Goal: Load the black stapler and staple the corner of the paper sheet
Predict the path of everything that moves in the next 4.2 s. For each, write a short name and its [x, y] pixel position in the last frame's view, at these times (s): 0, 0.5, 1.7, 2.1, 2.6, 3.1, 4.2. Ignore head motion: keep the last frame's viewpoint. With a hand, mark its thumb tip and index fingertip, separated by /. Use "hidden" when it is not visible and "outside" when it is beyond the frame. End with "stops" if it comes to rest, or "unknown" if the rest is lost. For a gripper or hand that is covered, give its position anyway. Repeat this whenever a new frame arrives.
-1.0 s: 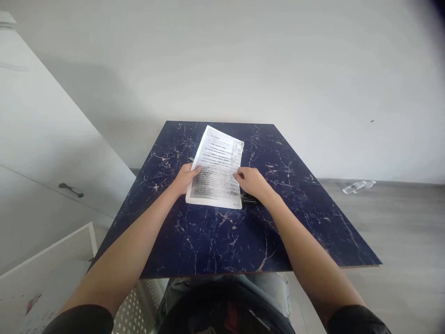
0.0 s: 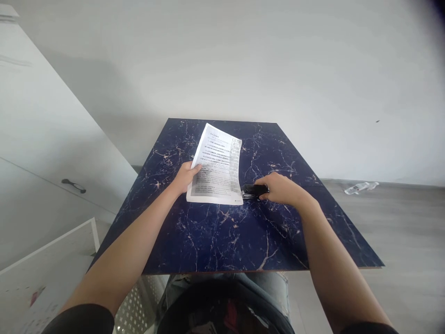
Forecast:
right hand: [264, 196]/[258, 194] [250, 166]/[248, 171] [242, 171]/[241, 178] [242, 173]/[241, 178] [242, 172]/[240, 178] [241, 173]/[240, 177] [244, 168]/[243, 177]

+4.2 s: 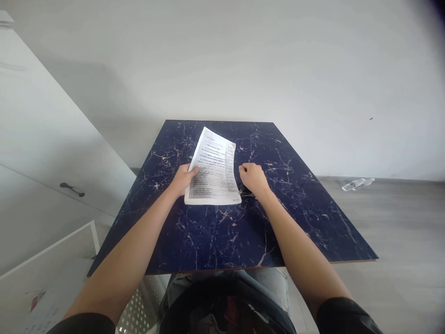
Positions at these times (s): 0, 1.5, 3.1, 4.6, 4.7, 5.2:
printed paper sheets: [213, 168] [212, 174] [181, 215] [179, 219] stops
black stapler: [250, 192] [250, 192] [250, 192] [241, 176] [234, 174] [232, 172]
right hand: [241, 168]/[240, 176] [238, 173]/[239, 168] [211, 200]/[208, 202] [246, 182]/[241, 176] [239, 177]/[234, 171] [241, 169]/[236, 163]

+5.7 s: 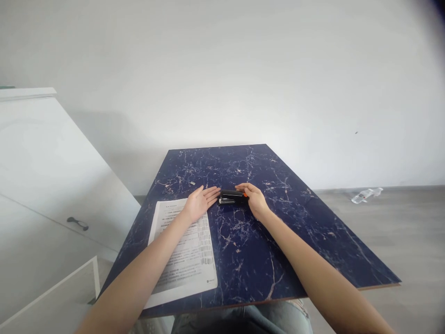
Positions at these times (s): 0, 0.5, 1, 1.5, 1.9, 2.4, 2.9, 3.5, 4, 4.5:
black stapler: [233, 197] [233, 196] [230, 195] [231, 196] [234, 191] [226, 191] [223, 193] [238, 186] [234, 197] [233, 195]
left hand: [205, 185]/[217, 187] [207, 187]/[217, 188] [214, 202]/[218, 190] [215, 201]/[217, 192] [211, 192]/[213, 188] [202, 187]/[211, 187] [204, 188]/[210, 187] [197, 185]/[200, 183] [211, 191]/[214, 189] [220, 200]/[219, 201]
right hand: [244, 188]/[238, 187] [244, 190]/[237, 190] [242, 186]/[238, 187] [237, 201]/[234, 196] [240, 195]/[238, 189] [241, 194]/[229, 192] [234, 202]/[224, 200] [241, 192]/[241, 185] [237, 201]/[236, 194] [230, 200]/[228, 191]

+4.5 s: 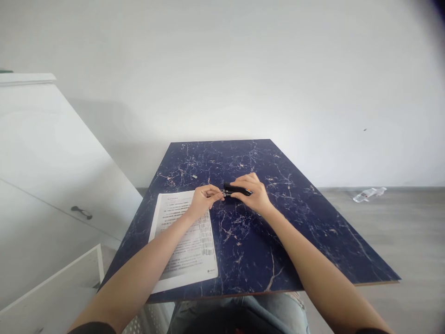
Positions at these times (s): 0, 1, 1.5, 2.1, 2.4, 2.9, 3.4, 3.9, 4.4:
black stapler: [236, 189] [236, 189] [236, 190] [237, 191] [236, 190] [237, 190] [236, 189] [260, 194] [302, 217]
left hand: [223, 194]/[221, 194] [214, 186]/[216, 193] [205, 181]/[208, 187] [209, 189]/[212, 190] [215, 190]/[216, 191] [224, 199]/[221, 191] [223, 198]/[209, 209] [230, 210]/[213, 212] [229, 209]/[213, 212]
right hand: [232, 194]/[231, 185] [268, 178]/[268, 178] [266, 178]/[267, 176] [248, 179]/[243, 185] [248, 181]/[243, 185] [248, 178]/[243, 185] [237, 191]/[238, 180] [266, 196]/[261, 189] [309, 219]/[303, 212]

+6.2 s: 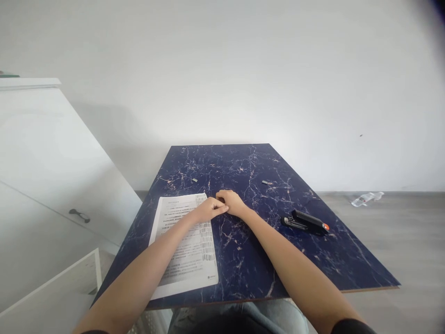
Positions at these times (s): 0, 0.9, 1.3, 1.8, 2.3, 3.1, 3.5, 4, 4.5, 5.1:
black stapler: [306, 223] [305, 224] [305, 224] [305, 223] [250, 198] [236, 196] stops
left hand: [229, 209]/[214, 211] [229, 207]/[217, 215] [229, 208]/[217, 215] [229, 208]/[217, 215] [212, 188]/[205, 200] [209, 183]/[204, 195] [192, 163]/[192, 171] [191, 180]/[197, 174] [197, 183]/[200, 183] [197, 183]/[197, 180]
right hand: [221, 205]/[220, 205] [313, 228]/[315, 216] [307, 227]/[309, 216] [307, 227]/[310, 217] [255, 202]/[254, 195] [239, 199]/[238, 189] [252, 185]/[247, 188] [247, 188]/[245, 189] [248, 186]/[246, 191] [247, 186]/[248, 194]

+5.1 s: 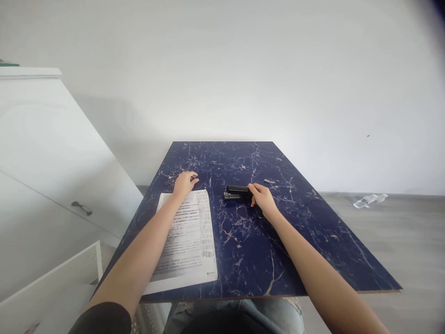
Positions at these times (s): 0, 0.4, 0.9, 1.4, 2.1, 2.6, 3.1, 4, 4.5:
short strip of staples: [194, 177] [189, 171] [201, 175] hidden hidden hidden [205, 180] [206, 187] [212, 189]
left hand: [198, 180]/[199, 176] [195, 173]/[193, 170] [198, 173]/[199, 170] [226, 197]/[227, 193] [212, 191]/[213, 191] [203, 181]/[206, 182] [203, 180]/[207, 176] [206, 184]/[209, 179] [217, 189]/[217, 184]

